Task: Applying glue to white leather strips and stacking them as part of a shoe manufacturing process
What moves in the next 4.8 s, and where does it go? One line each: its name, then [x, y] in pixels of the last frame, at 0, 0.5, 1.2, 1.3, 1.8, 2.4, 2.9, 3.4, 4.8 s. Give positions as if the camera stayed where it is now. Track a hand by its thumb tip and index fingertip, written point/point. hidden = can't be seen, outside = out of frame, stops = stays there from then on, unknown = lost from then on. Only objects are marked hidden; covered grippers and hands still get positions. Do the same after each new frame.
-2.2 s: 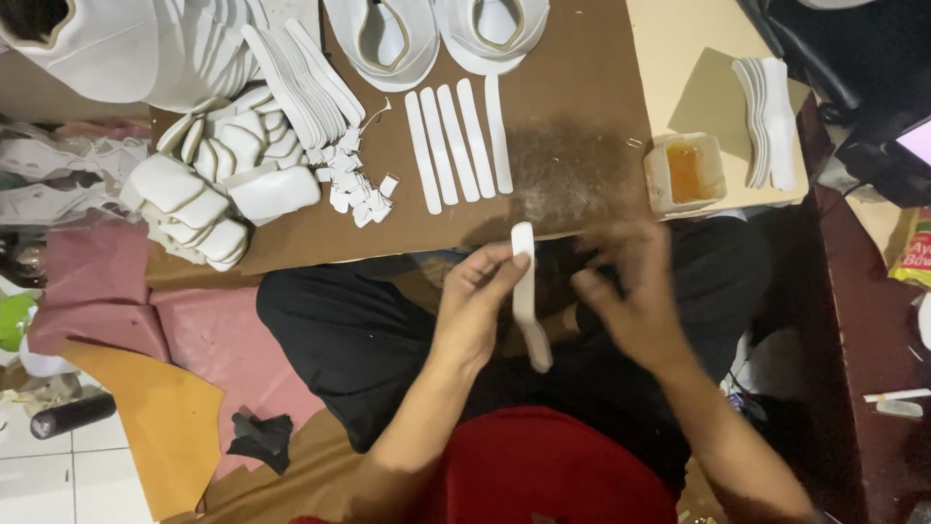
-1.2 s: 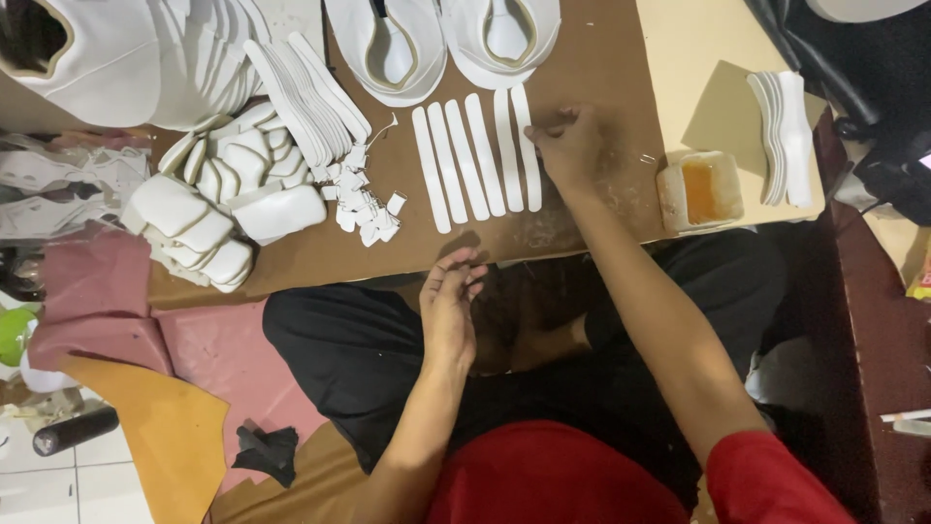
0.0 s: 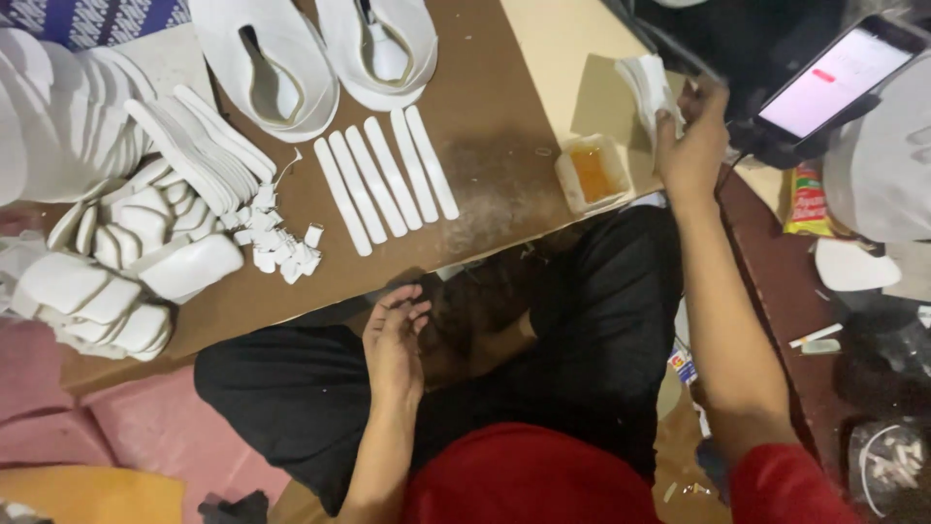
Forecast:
stack of white leather strips: [653, 102] [644, 97] [515, 235] [509, 249] [494, 266] [459, 316] [454, 328] [469, 350] [463, 356]
left hand: [407, 304]/[409, 291] [412, 308]/[415, 295] [498, 196]/[506, 186] [492, 210]/[503, 198] [488, 223]/[497, 219] [457, 281]/[464, 280] [451, 292]/[459, 291] [471, 317]/[472, 320] [489, 331]/[486, 316]
right hand: [667, 115]/[697, 79] [646, 124]/[681, 83] [514, 259]/[576, 193] [510, 273]/[574, 204] [513, 286]/[566, 218] [586, 182]/[601, 189] [596, 223]/[609, 232] [552, 284]/[577, 236] [532, 322]/[488, 312]

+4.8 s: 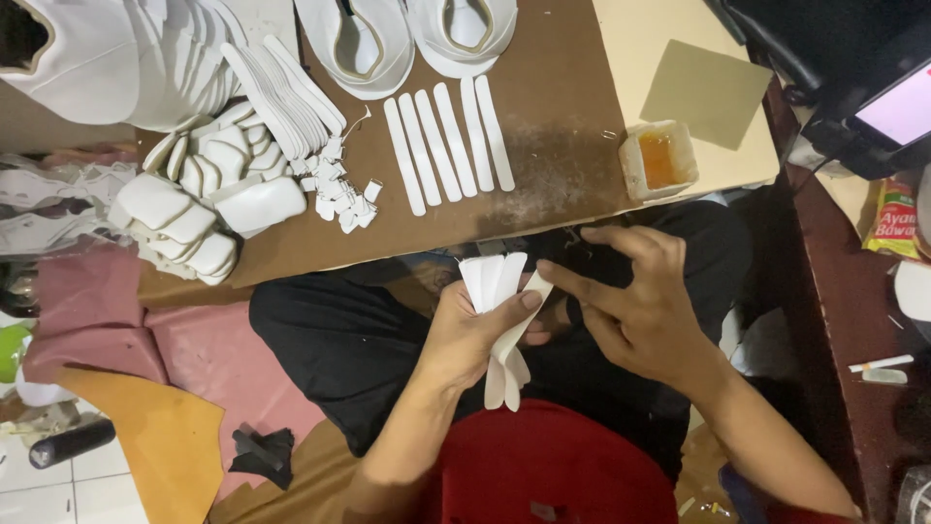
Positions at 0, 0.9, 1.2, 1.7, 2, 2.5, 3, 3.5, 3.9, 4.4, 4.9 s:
stack of white leather strips: [503, 323] [512, 292] [467, 271] [471, 283] [473, 272] [490, 297] [482, 317] [479, 317] [484, 317] [496, 306] [481, 308]
white leather strip: [516, 327] [533, 292] [556, 209] [525, 118] stops
white leather strip: hidden hidden hidden hidden hidden [504, 312] [501, 316] [498, 319] [502, 324] [508, 299] [591, 143]
left hand: [537, 296]/[535, 283] [525, 243]/[518, 242] [453, 216]/[483, 225] [462, 248]/[478, 243] [474, 230]/[489, 235] [526, 264]/[518, 277] [511, 278]/[507, 266] [507, 284]/[507, 264] [518, 288]/[519, 271] [506, 243]/[508, 262] [471, 250]/[469, 268]
right hand: [585, 289]/[543, 271] [521, 284]/[574, 219] [540, 171]/[593, 133] [525, 101]/[555, 79] [520, 105]/[543, 74] [527, 216]/[551, 152] [546, 273]/[521, 247] [578, 267]/[539, 244] [560, 278]/[518, 260] [513, 277]/[564, 206] [593, 118]/[647, 62]

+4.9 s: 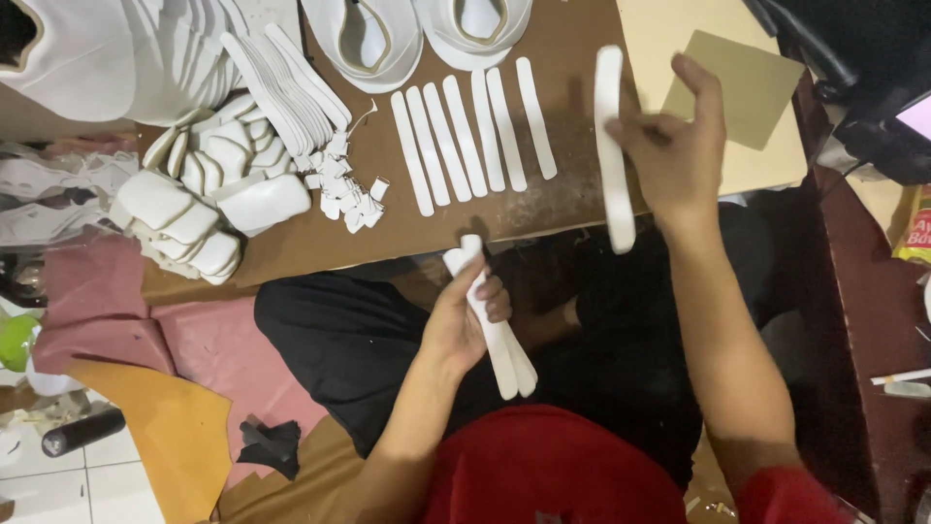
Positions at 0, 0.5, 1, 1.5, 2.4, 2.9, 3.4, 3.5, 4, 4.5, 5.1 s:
stack of white leather strips: [492, 317] [484, 305] [489, 278] [485, 322] [486, 330] [500, 320] [500, 309] [496, 306] [492, 302] [490, 284] [479, 315]
white leather strip: [612, 148] [561, 114] stops
white leather strip: hidden hidden hidden [502, 298] [500, 307] [505, 310] [575, 183] [607, 131] [589, 112] [580, 113] [580, 113]
left hand: [482, 257]/[480, 276] [475, 267]/[490, 261] [496, 240]/[505, 228] [513, 283]/[517, 275] [521, 290]/[523, 270] [515, 268]/[515, 259] [486, 259]/[503, 246] [478, 262]/[495, 246] [482, 255]/[500, 254] [504, 243]/[508, 239] [511, 281]/[510, 260]
right hand: [615, 121]/[676, 62] [557, 90]/[591, 63] [572, 76]/[593, 49] [552, 272]/[521, 251] [581, 268]/[515, 264] [575, 275]/[641, 199] [591, 172]/[644, 106] [620, 123]/[667, 48] [589, 85]/[627, 16] [585, 92]/[604, 63] [575, 246]/[516, 243]

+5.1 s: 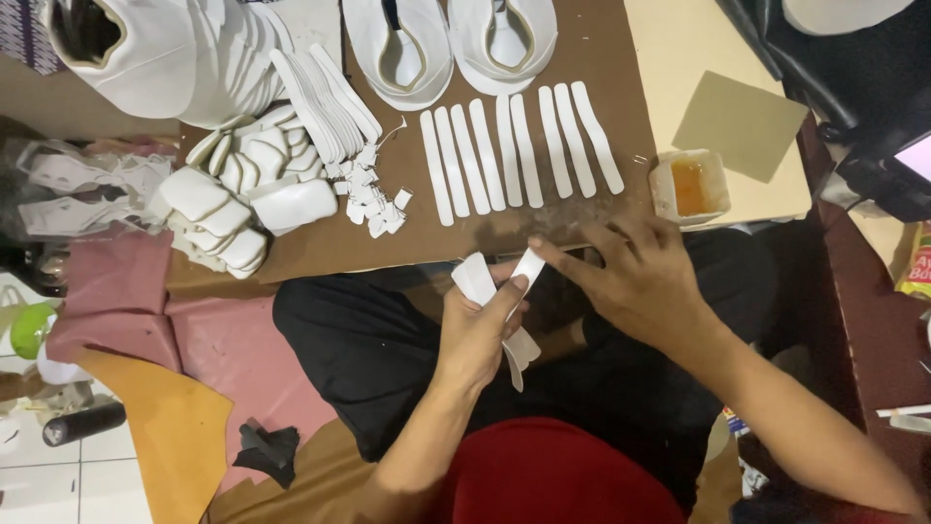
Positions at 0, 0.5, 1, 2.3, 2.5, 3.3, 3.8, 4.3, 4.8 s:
stack of white leather strips: [496, 313] [501, 316] [505, 322] [496, 290] [495, 280] [508, 297] [519, 308] [518, 305] [531, 344]
white leather strip: [512, 306] [516, 311] [518, 315] [631, 107] [622, 124] stops
left hand: [529, 281]/[527, 263] [539, 288]/[537, 270] [540, 292]/[542, 275] [490, 254]/[506, 239] [489, 248]/[498, 233] [521, 259]/[524, 253] [524, 275]/[532, 263] [532, 271]/[544, 265] [556, 302]/[570, 279]
right hand: [593, 248]/[537, 242] [597, 258]/[539, 252] [590, 293]/[553, 279] [633, 111]/[657, 71] [624, 119]/[649, 74] [627, 221]/[631, 200] [681, 200]/[688, 214] [696, 238]/[714, 224] [700, 317]/[685, 279]

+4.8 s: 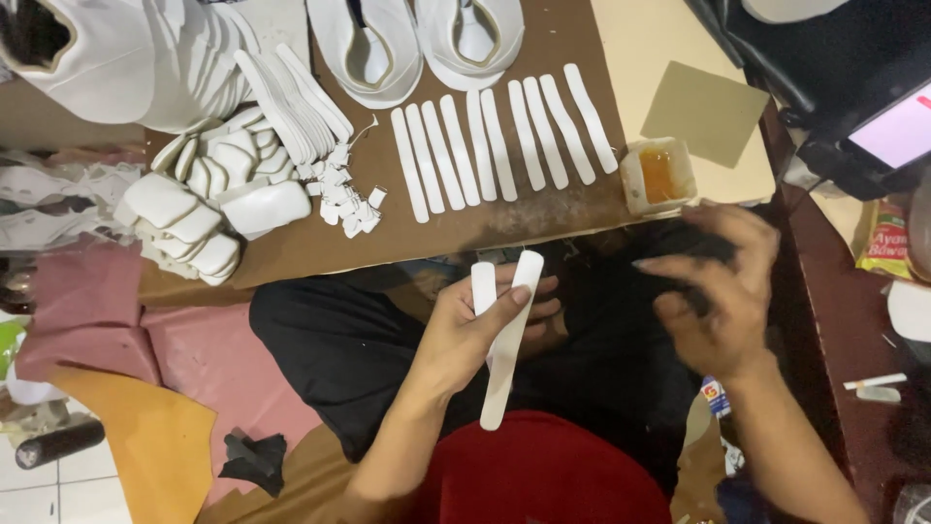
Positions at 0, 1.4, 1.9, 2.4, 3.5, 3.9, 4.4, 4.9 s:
white leather strip: [509, 341] [502, 345] [551, 290] [626, 84] [615, 93] stops
white leather strip: hidden hidden [509, 295] [479, 288] [494, 326] stops
left hand: [525, 292]/[540, 270] [526, 295]/[538, 297] [498, 244]/[522, 245] [459, 236]/[469, 238] [525, 290]/[532, 276] [513, 290]/[528, 273] [517, 294]/[533, 282] [510, 290]/[523, 276]
right hand: [664, 300]/[650, 264] [625, 302]/[602, 284] [554, 269]/[580, 226] [623, 79]/[651, 41] [575, 281]/[521, 265] [575, 296]/[524, 275] [551, 305]/[528, 291] [620, 248]/[573, 217]

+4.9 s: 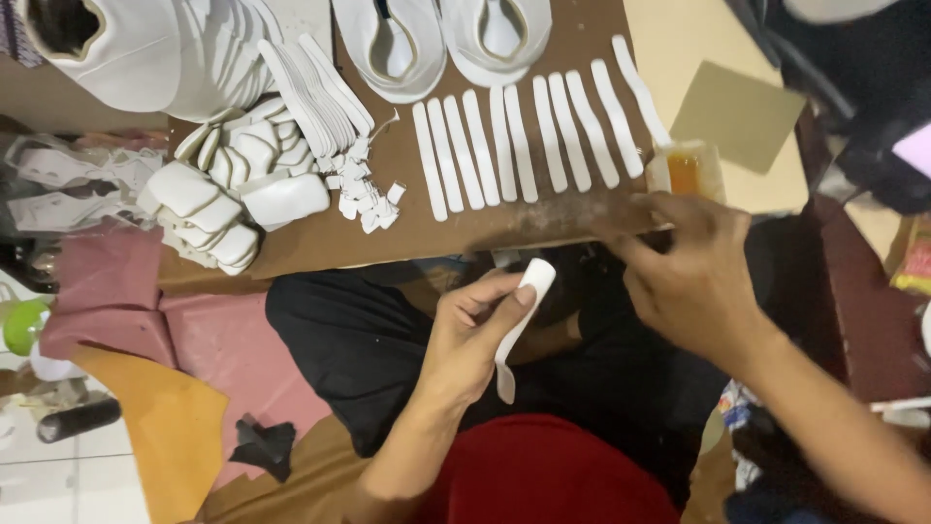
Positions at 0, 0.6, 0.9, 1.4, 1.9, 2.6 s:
white leather strip: [515, 327] [644, 156] [695, 62] [665, 86] [674, 84] [674, 84]
left hand: [531, 293]/[545, 279] [498, 226]/[505, 210] [525, 248]/[535, 236] [597, 253]/[604, 245] [682, 243]/[645, 187] [713, 213]/[679, 146]
right hand: [646, 254]/[599, 220] [655, 149]/[699, 98] [696, 61]/[726, 6] [666, 82]/[695, 27] [777, 111]/[762, 116] [722, 217]/[704, 208]

